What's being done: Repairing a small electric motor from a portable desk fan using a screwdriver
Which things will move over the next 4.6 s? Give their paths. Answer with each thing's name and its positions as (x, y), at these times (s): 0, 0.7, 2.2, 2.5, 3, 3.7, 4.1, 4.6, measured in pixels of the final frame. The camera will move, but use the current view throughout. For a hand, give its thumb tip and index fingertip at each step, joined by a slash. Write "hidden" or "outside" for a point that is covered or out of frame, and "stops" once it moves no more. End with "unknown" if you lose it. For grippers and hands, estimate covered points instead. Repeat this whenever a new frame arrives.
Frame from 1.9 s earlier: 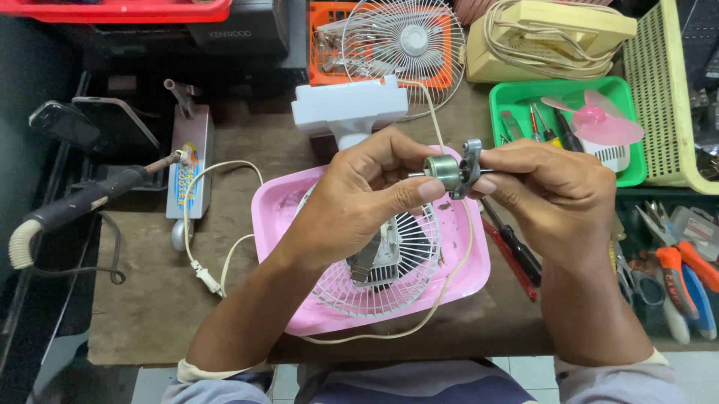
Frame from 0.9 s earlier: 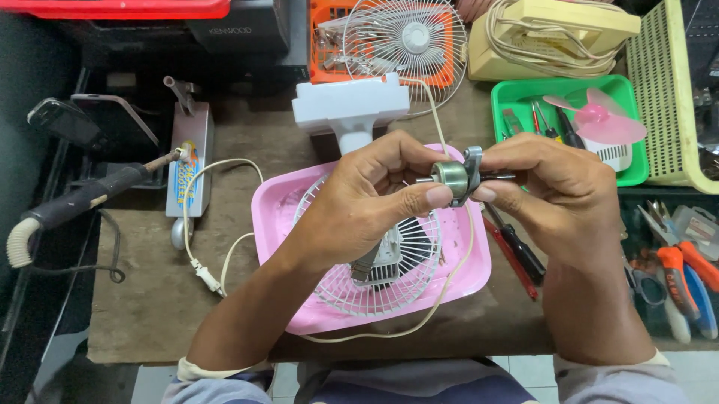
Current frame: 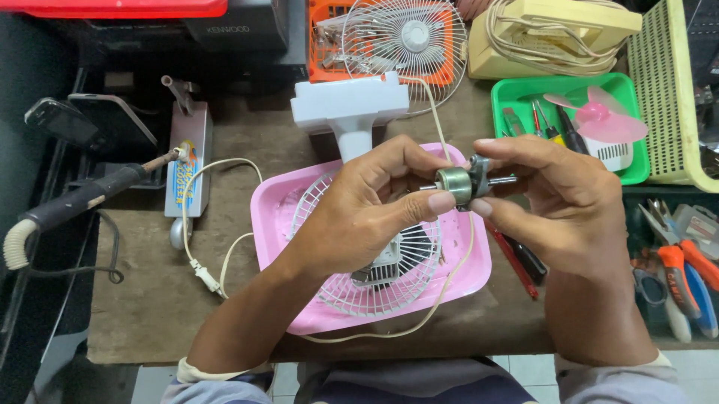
left hand: (446, 202)/(444, 179) (448, 207)/(441, 187) (448, 218)/(443, 186) (450, 220)/(446, 188) (452, 223)/(446, 186) (452, 217)/(454, 178) (455, 213)/(455, 178) (452, 205)/(448, 181)
right hand: (472, 206)/(485, 144) (481, 208)/(489, 146) (483, 219)/(495, 149) (483, 220)/(492, 154) (479, 223)/(489, 156) (473, 213)/(486, 151) (471, 214)/(483, 158) (472, 216)/(483, 159)

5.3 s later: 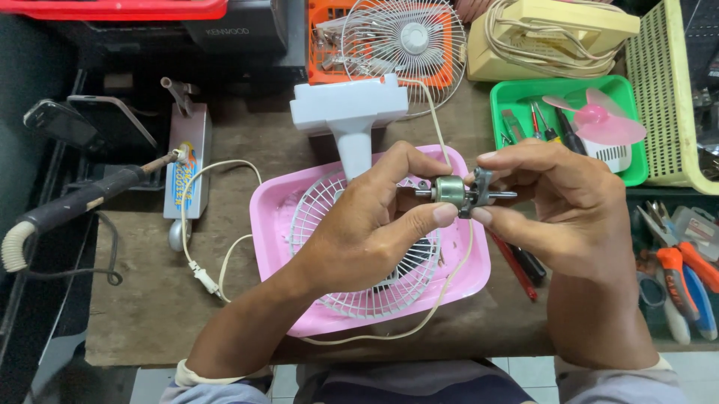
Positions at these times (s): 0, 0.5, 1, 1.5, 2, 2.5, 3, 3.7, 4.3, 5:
metal motor rotor with shaft and bearing bracket: (463, 192) (463, 192) (457, 179) (469, 169) (467, 170) (466, 176) (471, 176) (474, 182) stops
left hand: (450, 211)/(443, 185) (449, 211)/(448, 180) (440, 200)/(448, 166) (445, 200)/(449, 154) (429, 170)/(427, 188) (428, 173)/(428, 182) (433, 181)/(437, 180) (437, 189)/(440, 187) (441, 189)/(443, 189) (437, 182)/(432, 192)
right hand: (473, 219)/(487, 160) (475, 218)/(488, 161) (482, 207)/(496, 136) (506, 175)/(512, 163) (503, 172)/(511, 154) (492, 189)/(506, 149) (496, 186)/(493, 157) (499, 189)/(489, 171) (499, 186)/(485, 178) (451, 227)/(488, 134)

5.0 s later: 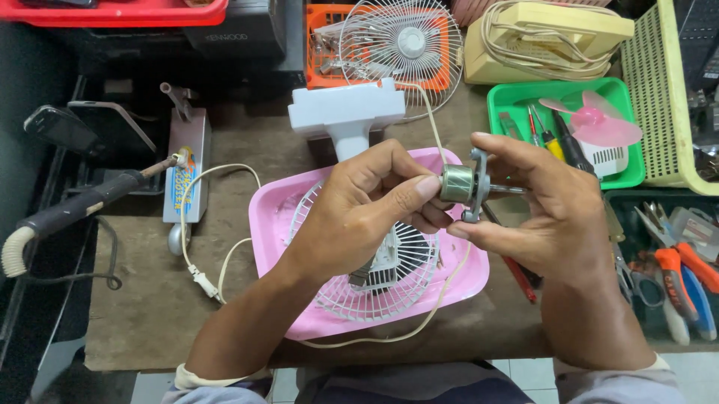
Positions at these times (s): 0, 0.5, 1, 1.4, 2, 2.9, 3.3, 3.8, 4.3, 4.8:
left hand: (433, 185)/(429, 194) (431, 184)/(426, 194) (432, 185)/(428, 197) (430, 187)/(427, 196) (429, 187)/(428, 198) (444, 202)/(448, 164) (438, 190)/(445, 164) (424, 176)/(448, 164) (427, 178)/(449, 165) (433, 183)/(456, 163)
right hand: (448, 229)/(484, 137) (461, 226)/(490, 140) (463, 229)/(493, 139) (462, 231)/(495, 138) (470, 234)/(504, 140) (480, 217)/(478, 138) (479, 190)/(480, 154) (487, 191)/(482, 161) (486, 189)/(492, 171) (482, 194)/(485, 177)

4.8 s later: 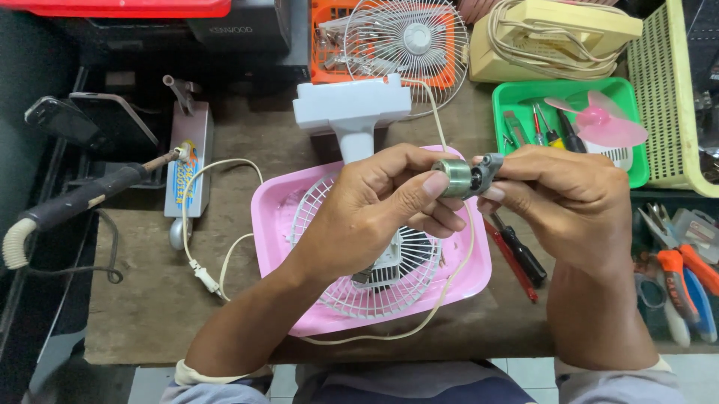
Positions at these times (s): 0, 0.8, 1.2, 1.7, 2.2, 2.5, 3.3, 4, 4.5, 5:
metal motor rotor with shaft and bearing bracket: (467, 178) (475, 186) (461, 199) (454, 208) (455, 220) (459, 229) (464, 235) (461, 217) (466, 223) (464, 222)
left hand: (440, 181)/(462, 162) (445, 188)/(467, 179) (473, 221)/(450, 202) (461, 226)/(451, 210) (444, 226)/(442, 221) (451, 236)/(443, 231) (450, 238)/(450, 235) (459, 220)/(443, 227) (470, 251)/(443, 235) (465, 245)/(461, 225)
right hand: (487, 193)/(490, 175) (476, 205)/(483, 170) (471, 211)/(461, 176) (473, 224)/(468, 186) (454, 233)/(461, 207) (460, 233)/(464, 223) (461, 240)/(471, 220) (470, 242)/(464, 203) (494, 224)/(474, 201) (492, 231)/(474, 204)

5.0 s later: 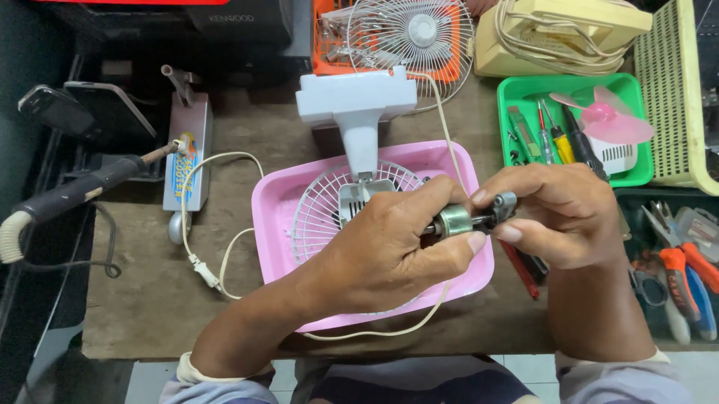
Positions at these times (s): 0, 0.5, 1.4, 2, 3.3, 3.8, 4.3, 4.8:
metal motor rotor with shaft and bearing bracket: (471, 218) (471, 218) (460, 200) (478, 212) (463, 205) (462, 197) (459, 197) (468, 218)
left hand: (473, 240)/(467, 220) (473, 240)/(465, 223) (460, 207)/(436, 217) (489, 240)/(480, 187) (452, 209)/(463, 198) (452, 207)/(457, 202) (452, 207)/(458, 196) (465, 249)/(456, 218)
right hand: (498, 227)/(481, 199) (501, 226)/(485, 198) (479, 230)/(465, 183) (492, 227)/(478, 191) (454, 237)/(470, 202) (458, 221)/(464, 185) (461, 224)/(460, 184) (474, 226)/(475, 206)

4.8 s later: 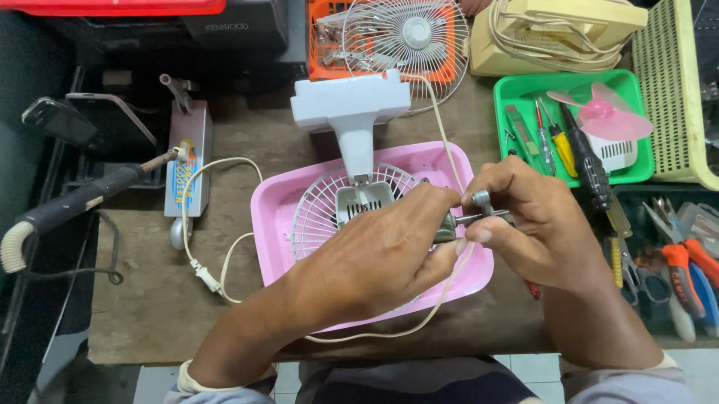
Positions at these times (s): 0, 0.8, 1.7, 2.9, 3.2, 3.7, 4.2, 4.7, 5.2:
metal motor rotor with shaft and bearing bracket: (463, 219) (475, 239) (480, 223) (483, 211) (485, 220) (486, 219) (484, 222) (482, 207) (470, 182)
left hand: (461, 250)/(451, 219) (488, 253)/(460, 245) (489, 251)/(472, 210) (483, 220)/(476, 228) (502, 250)/(481, 208) (501, 250)/(482, 205) (504, 255)/(487, 201) (485, 221)/(481, 216) (448, 187)/(469, 192)
right hand: (469, 227)/(471, 207) (493, 193)/(487, 213) (524, 171)/(486, 205) (532, 161)/(500, 202) (534, 160)/(496, 205) (536, 160)/(497, 207) (529, 161)/(493, 207) (524, 161)/(494, 204) (487, 203)/(481, 156)

